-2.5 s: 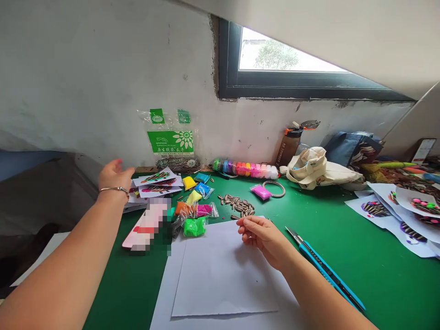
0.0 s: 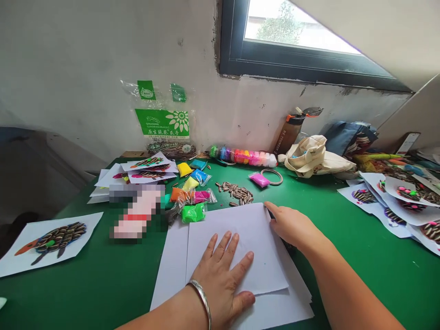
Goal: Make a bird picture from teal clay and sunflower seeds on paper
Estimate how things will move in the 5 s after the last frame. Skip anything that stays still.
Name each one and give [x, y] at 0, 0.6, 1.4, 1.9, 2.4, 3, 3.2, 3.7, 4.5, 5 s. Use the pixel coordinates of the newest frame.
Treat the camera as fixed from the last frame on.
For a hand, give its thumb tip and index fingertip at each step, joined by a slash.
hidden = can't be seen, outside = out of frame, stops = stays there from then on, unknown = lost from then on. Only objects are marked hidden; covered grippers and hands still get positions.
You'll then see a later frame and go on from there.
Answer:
white paper sheet: [234, 249] [234, 248] [231, 215] [225, 218] [232, 236] [233, 244] [233, 240] [229, 220] [222, 201] [222, 200]
right hand: [275, 219]/[265, 206] [252, 227]/[244, 222] [251, 219]/[242, 215] [249, 203]/[238, 207] [247, 214]/[234, 212] [245, 223]/[239, 218] [249, 210]/[240, 202] [247, 205]/[239, 210] [245, 207]/[246, 220] [246, 207]/[247, 221]

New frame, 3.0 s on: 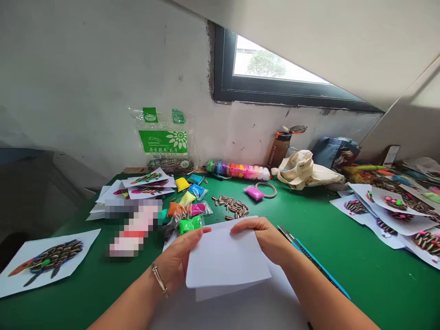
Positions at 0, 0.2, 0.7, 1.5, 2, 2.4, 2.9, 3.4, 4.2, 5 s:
white paper sheet: [225, 257] [226, 252] [223, 233] [217, 214] [217, 213] [218, 215] [215, 213] [222, 215] [217, 232] [252, 290]
left hand: [203, 230]/[210, 230] [210, 241]/[206, 229] [211, 239]/[210, 235] [206, 236]/[204, 239] [204, 234]/[202, 234] [206, 236]/[203, 237] [206, 236]/[204, 237] [215, 240]/[213, 245] [219, 250]/[211, 262] [219, 304]/[216, 316]
right hand: [238, 236]/[234, 232] [242, 222]/[234, 215] [240, 218]/[234, 223] [238, 220]/[240, 233] [239, 220]/[241, 234] [240, 222]/[244, 235] [236, 223]/[236, 232] [224, 231]/[222, 247] [266, 198]/[261, 200] [237, 250]/[252, 254]

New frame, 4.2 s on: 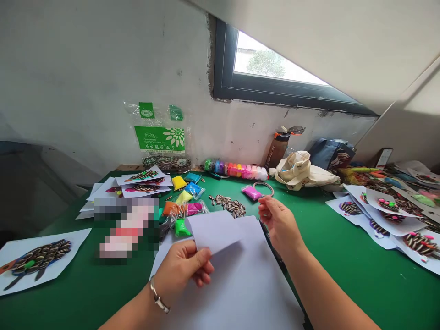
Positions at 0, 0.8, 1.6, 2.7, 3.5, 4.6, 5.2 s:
white paper sheet: [214, 232] [250, 293] [243, 300] [227, 266] [215, 260] [214, 258] [214, 266]
left hand: [215, 251]/[207, 263] [215, 307]/[211, 320] [223, 268]/[207, 286] [202, 232]/[190, 252] [199, 242]/[202, 242] [205, 279]/[215, 281] [212, 291]/[205, 292]
right hand: [264, 198]/[260, 200] [234, 251]/[250, 255] [217, 274]/[234, 278] [242, 231]/[254, 242] [234, 235]/[232, 239] [253, 260]/[243, 264] [242, 280]/[238, 288]

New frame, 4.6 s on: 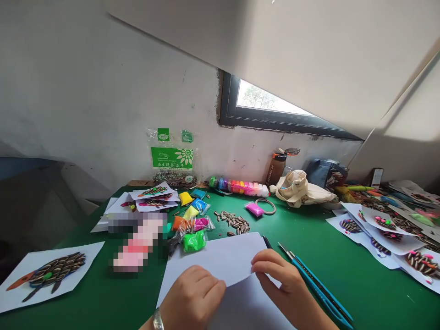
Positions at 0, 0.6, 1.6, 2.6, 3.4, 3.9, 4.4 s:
white paper sheet: [225, 268] [223, 281] [223, 282] [228, 284] [232, 283] [230, 278] [230, 278]
blue utility knife: [317, 284] [317, 284] [317, 284] [317, 284] [317, 284] [317, 284] [307, 274]
left hand: [218, 289]/[227, 291] [221, 310]/[214, 310] [210, 302]/[219, 303] [205, 308]/[218, 297] outside/[244, 288] outside/[248, 295] [238, 329]/[245, 294]
right hand: [261, 272]/[252, 275] [250, 296]/[248, 305] [239, 304]/[237, 306] [249, 297]/[248, 303] [258, 295]/[259, 306] [289, 267]/[288, 262] [306, 275]/[306, 268]

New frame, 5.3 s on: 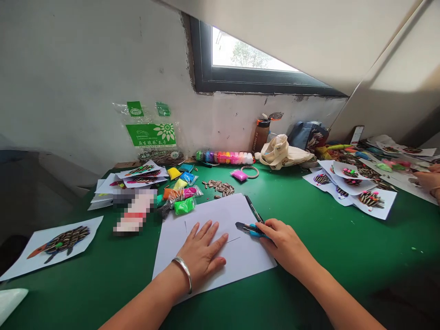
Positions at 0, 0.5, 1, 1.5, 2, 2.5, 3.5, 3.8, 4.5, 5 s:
blue utility knife: [260, 233] [260, 238] [258, 242] [248, 244] [242, 247] [231, 249] hidden hidden [245, 262] [280, 224]
right hand: [265, 236]/[255, 226] [263, 240]/[250, 230] [263, 245]/[251, 235] [258, 248]/[244, 238] [252, 252]/[238, 242] [238, 252]/[230, 244] unknown

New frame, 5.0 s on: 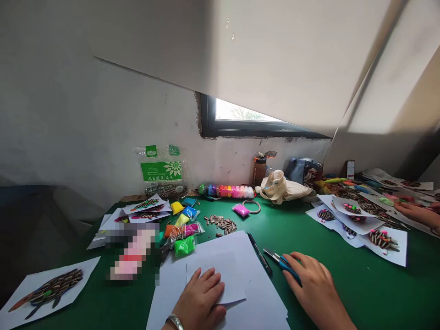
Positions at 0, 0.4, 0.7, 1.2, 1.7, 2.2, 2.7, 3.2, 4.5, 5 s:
white paper sheet: [216, 277] [209, 284] [213, 262] [217, 248] [193, 272] [203, 270] [215, 274] [219, 274] [220, 282] [220, 282]
white paper half piece: hidden hidden [218, 285] [218, 285] [216, 300] [235, 274] hidden hidden hidden hidden
blue utility knife: [290, 270] [299, 275] stops
black pen: [260, 254] [260, 254] [260, 254] [260, 254] [260, 254] [260, 254] [260, 254] [260, 254] [247, 247] [232, 251]
left hand: [221, 307]/[225, 285] [209, 285]/[216, 282] [201, 265]/[205, 259] [196, 255]/[191, 246] [175, 255]/[173, 248] [185, 257]/[182, 253] [195, 266]/[194, 260] [209, 300]/[217, 275] [226, 322]/[225, 288] [220, 312]/[224, 285]
right hand: [286, 270]/[282, 258] [213, 288]/[205, 275] [225, 250]/[222, 257] [234, 239]/[235, 250] [226, 290]/[220, 259] [231, 302]/[222, 268] [235, 251]/[230, 243] [235, 254]/[232, 240] [247, 241]/[239, 239] [225, 249]/[224, 253]

